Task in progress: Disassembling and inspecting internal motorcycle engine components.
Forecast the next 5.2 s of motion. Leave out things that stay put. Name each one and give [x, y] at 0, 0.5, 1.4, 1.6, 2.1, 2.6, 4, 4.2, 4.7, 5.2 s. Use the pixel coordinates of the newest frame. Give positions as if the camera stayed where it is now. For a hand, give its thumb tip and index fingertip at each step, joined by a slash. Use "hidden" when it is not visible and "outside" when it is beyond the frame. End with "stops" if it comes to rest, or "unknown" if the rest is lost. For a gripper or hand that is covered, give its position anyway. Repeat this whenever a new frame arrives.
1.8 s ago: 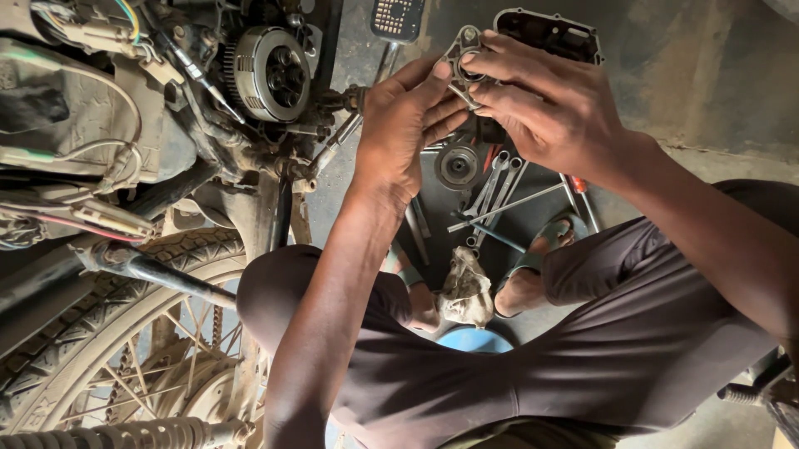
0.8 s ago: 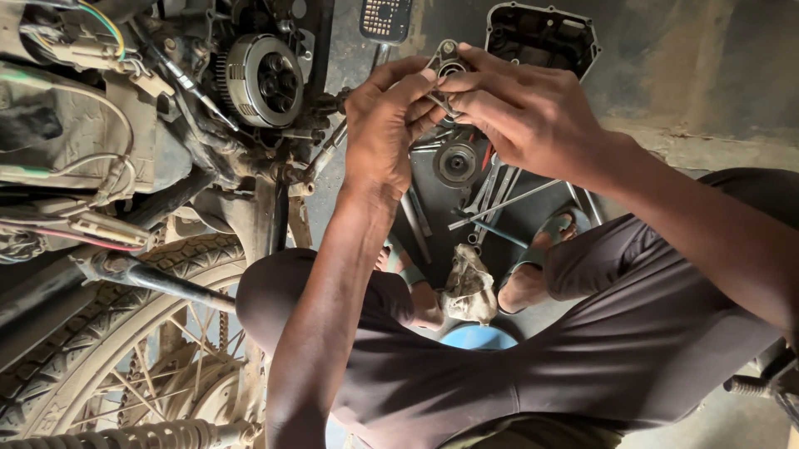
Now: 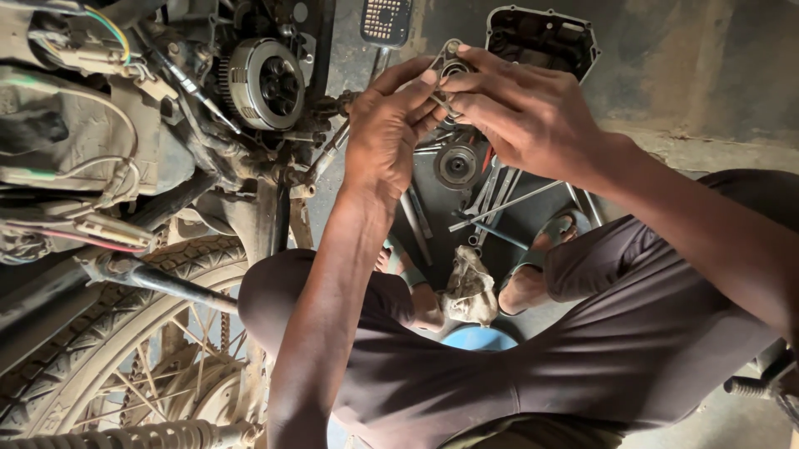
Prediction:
left hand: [429, 76]/[433, 63] [437, 82]/[427, 65] [420, 80]/[409, 66] [419, 77]/[407, 65] [426, 75]/[413, 64] [425, 70]/[410, 60] [433, 73]/[423, 59] [432, 74]/[430, 63] stops

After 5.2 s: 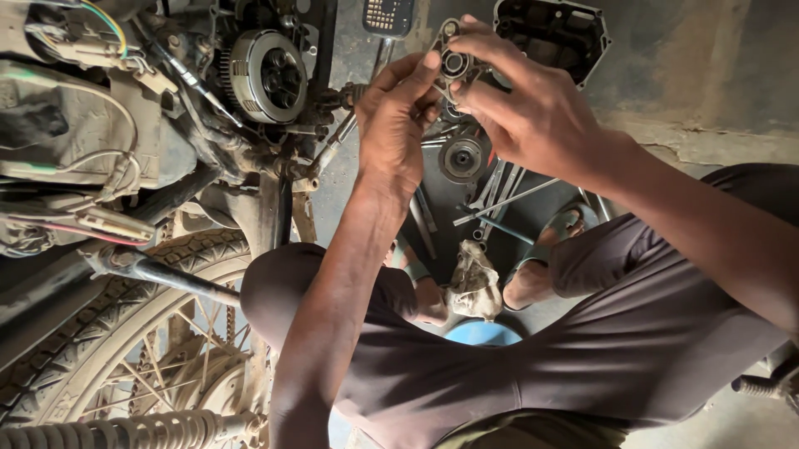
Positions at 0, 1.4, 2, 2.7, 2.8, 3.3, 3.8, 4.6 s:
metal clutch lifter plate with central bearing: [454, 62] [457, 60] [461, 57] [450, 71] [449, 71] [445, 80] [445, 88] [454, 71]
left hand: [431, 64]/[432, 61] [435, 78]/[418, 50] [411, 74]/[422, 52] [420, 67]/[439, 60] [421, 69]/[438, 61] [422, 76]/[436, 69] [424, 83]/[439, 77] [437, 67]/[435, 51]
right hand: [469, 101]/[464, 97] [461, 112]/[448, 83] [462, 104]/[451, 76] [466, 113]/[451, 99] [466, 110]/[449, 96] [463, 117]/[447, 107] [459, 128]/[446, 117] [466, 110]/[474, 109]

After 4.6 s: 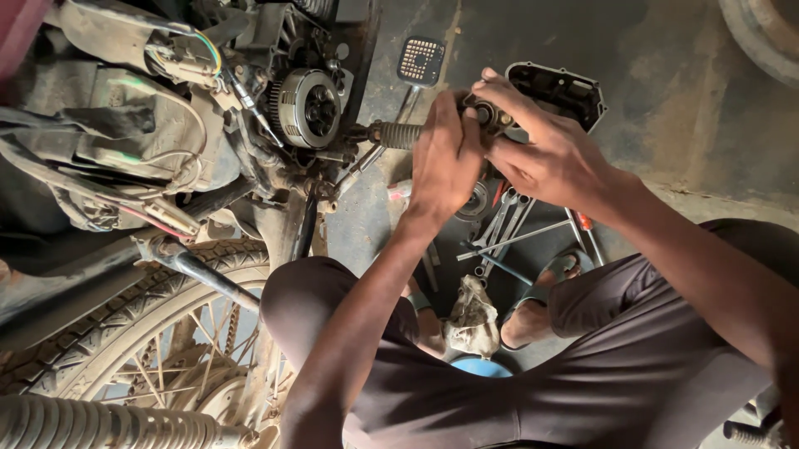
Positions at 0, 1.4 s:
left hand: [469, 110]/[467, 97] [446, 95]/[457, 108]
right hand: [491, 149]/[499, 148] [471, 152]/[465, 135]

